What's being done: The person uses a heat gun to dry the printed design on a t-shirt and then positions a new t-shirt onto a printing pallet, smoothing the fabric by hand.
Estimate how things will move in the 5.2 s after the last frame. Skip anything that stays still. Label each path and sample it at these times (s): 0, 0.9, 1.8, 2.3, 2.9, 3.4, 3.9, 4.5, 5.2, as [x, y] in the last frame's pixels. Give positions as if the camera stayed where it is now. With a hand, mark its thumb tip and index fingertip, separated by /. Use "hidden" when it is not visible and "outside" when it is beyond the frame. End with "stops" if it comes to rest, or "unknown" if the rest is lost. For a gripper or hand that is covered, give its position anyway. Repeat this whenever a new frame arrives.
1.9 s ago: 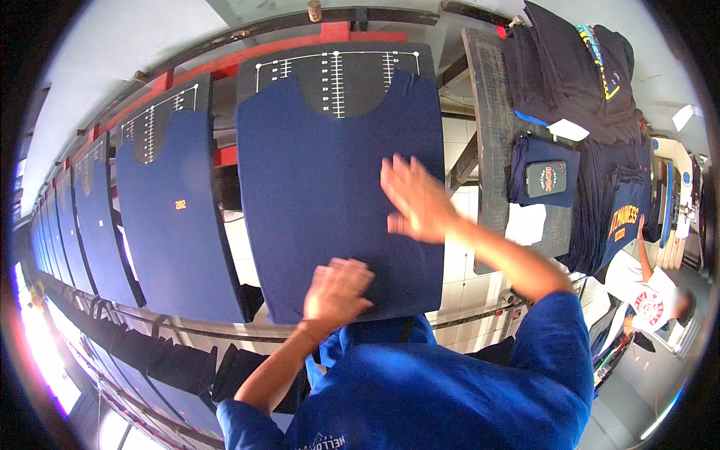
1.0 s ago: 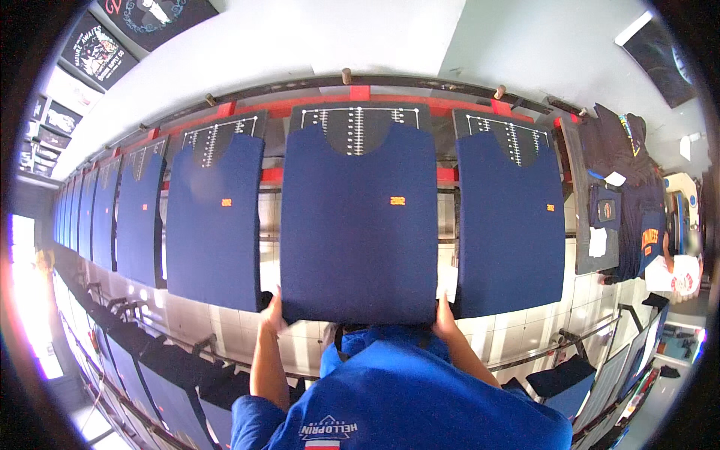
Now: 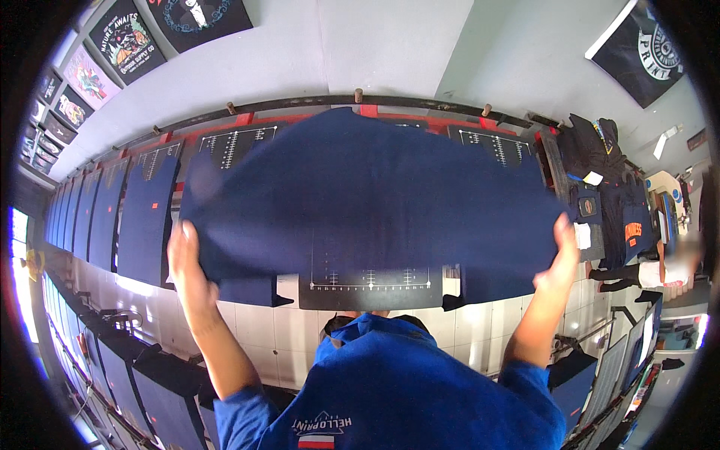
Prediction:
navy t-shirt with 2012 print: [371, 197] [370, 250] [369, 217] [367, 212] [367, 210] [369, 233] [369, 231] [357, 214] [361, 207]
left hand: [185, 225]/[183, 220] [289, 342]/[285, 349] [336, 147]/[332, 147] [336, 137]/[331, 135] [335, 141]/[331, 133] [286, 270]/[299, 279] [288, 285]/[302, 289] [297, 226]/[294, 226] [307, 228]/[296, 214]
right hand: [562, 215]/[557, 208] [453, 340]/[454, 343] [417, 153]/[420, 152] [414, 140]/[417, 139] [387, 154]/[397, 136] [449, 268]/[432, 276] [451, 293]/[440, 294] [342, 255]/[344, 225] [319, 321]/[298, 294]

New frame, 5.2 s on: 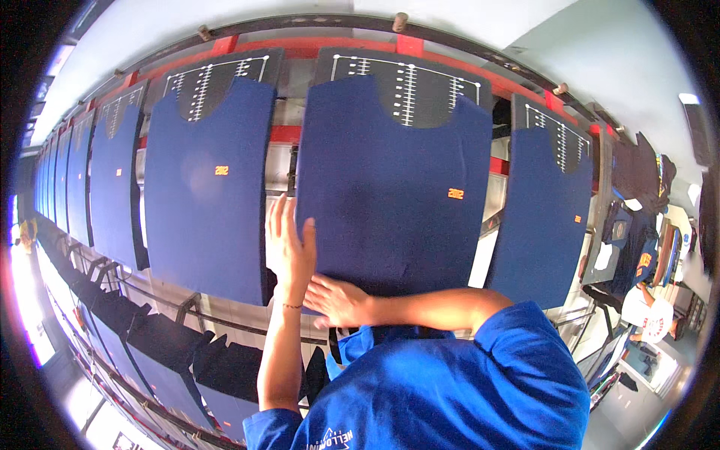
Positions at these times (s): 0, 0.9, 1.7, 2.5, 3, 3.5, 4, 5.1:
navy t-shirt with 2012 print: [206, 191] [206, 191] [219, 194] hidden [162, 216] [218, 213] [209, 206] [178, 178]
left hand: [307, 221]/[292, 201] [357, 133]/[332, 106] [163, 237]/[190, 243] unknown
right hand: [319, 325]/[295, 294] [368, 331]/[366, 297] [298, 267]/[286, 262] unknown

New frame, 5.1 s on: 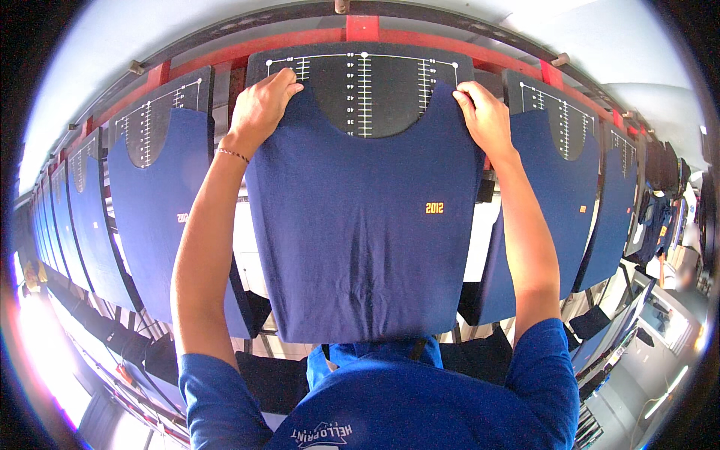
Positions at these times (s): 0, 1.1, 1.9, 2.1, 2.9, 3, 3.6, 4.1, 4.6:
navy t-shirt with 2012 print: [363, 225] [361, 227] [363, 234] [362, 234] [356, 227] [360, 230] [363, 231] [359, 247] [343, 240]
navy t-shirt with 2012 print: [155, 231] [155, 231] [155, 231] [155, 231] [155, 231] [155, 231] [155, 231] [155, 231] [179, 231]
left hand: [303, 86]/[285, 86] [268, 302]/[277, 295] [259, 255]/[283, 255] [252, 196]/[262, 194] [244, 117]/[232, 122] [237, 111]/[224, 116] [415, 283]/[415, 251] [289, 342]/[271, 330] [137, 277]/[140, 267]
right hand: [456, 94]/[462, 92] [458, 286]/[441, 282] [384, 309]/[384, 277] [383, 177]/[397, 136] [252, 129]/[264, 78] [236, 190]/[242, 137] [434, 112]/[449, 68] [359, 344]/[349, 316] [247, 247]/[263, 228]

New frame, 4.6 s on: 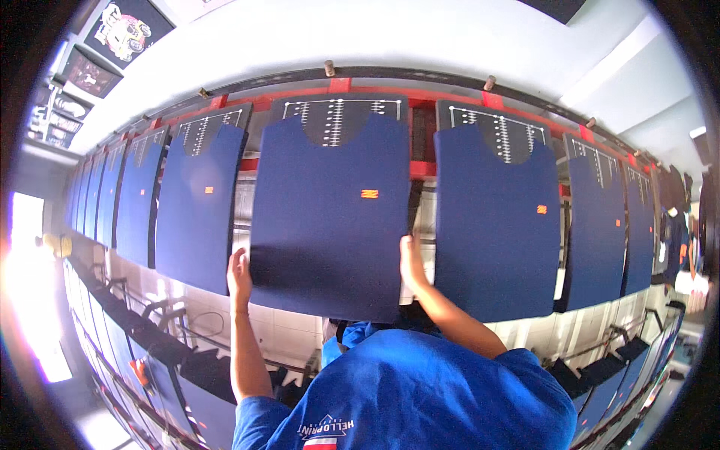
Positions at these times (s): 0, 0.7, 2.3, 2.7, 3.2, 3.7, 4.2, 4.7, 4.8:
navy t-shirt with 2012 print: [330, 219] [307, 86] [337, 249] [337, 251] [336, 241] [338, 234] stops
left hand: [243, 259]/[246, 252] [140, 94]/[146, 76] [258, 321]/[255, 318] [297, 146]/[296, 136] [297, 127]/[292, 126] [302, 119]/[293, 118] [303, 118]/[296, 117] [303, 120]/[284, 124] [290, 121]/[269, 123]
right hand: [403, 241]/[408, 234] [511, 24]/[494, 26] [422, 328]/[429, 329] [391, 155]/[394, 144] [398, 133]/[404, 131] [396, 124]/[401, 122] [394, 121]/[400, 120] [351, 148]/[362, 120] [374, 132]/[389, 107]

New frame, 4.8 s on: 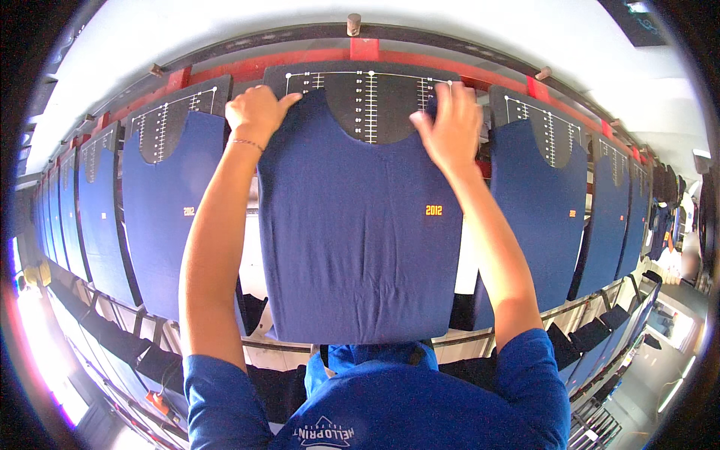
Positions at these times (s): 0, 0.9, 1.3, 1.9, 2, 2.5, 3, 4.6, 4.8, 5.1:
navy t-shirt with 2012 print: [165, 231] [165, 231] [165, 231] [165, 231] [165, 231] [165, 231] [165, 231] [142, 232] [75, 125] [44, 187]
left hand: [293, 97]/[259, 100] [263, 282]/[275, 279] [265, 302]/[279, 300] [263, 222]/[260, 227] [262, 226]/[259, 230] [241, 237]/[238, 238] [349, 272]/[326, 245] [80, 246]/[77, 228] unknown
right hand: [421, 118]/[447, 90] [463, 286]/[446, 281] [458, 293]/[448, 288] [338, 270]/[332, 232] [340, 342]/[317, 315] [263, 245]/[260, 203] [422, 131]/[431, 93] [216, 232]/[226, 209] unknown

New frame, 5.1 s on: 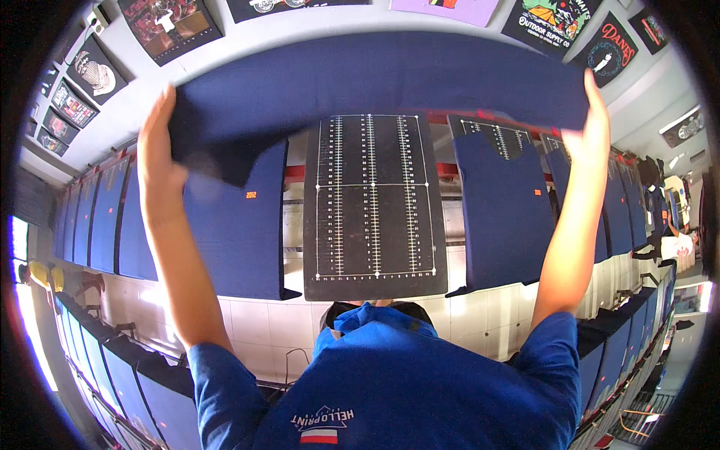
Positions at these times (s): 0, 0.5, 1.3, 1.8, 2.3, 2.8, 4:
navy t-shirt with 2012 print: [377, 77] [371, 214] [374, 245] [373, 248] [371, 236] stops
left hand: [172, 94]/[183, 92] [276, 273]/[271, 281] [303, 326]/[295, 327] [334, 150]/[333, 144] [332, 133]/[324, 133] [333, 129]/[324, 129] [291, 230]/[300, 235]
right hand: [584, 75]/[565, 69] [473, 261]/[472, 269] [453, 323]/[459, 325] [419, 156]/[420, 150] [421, 133]/[425, 133] unknown

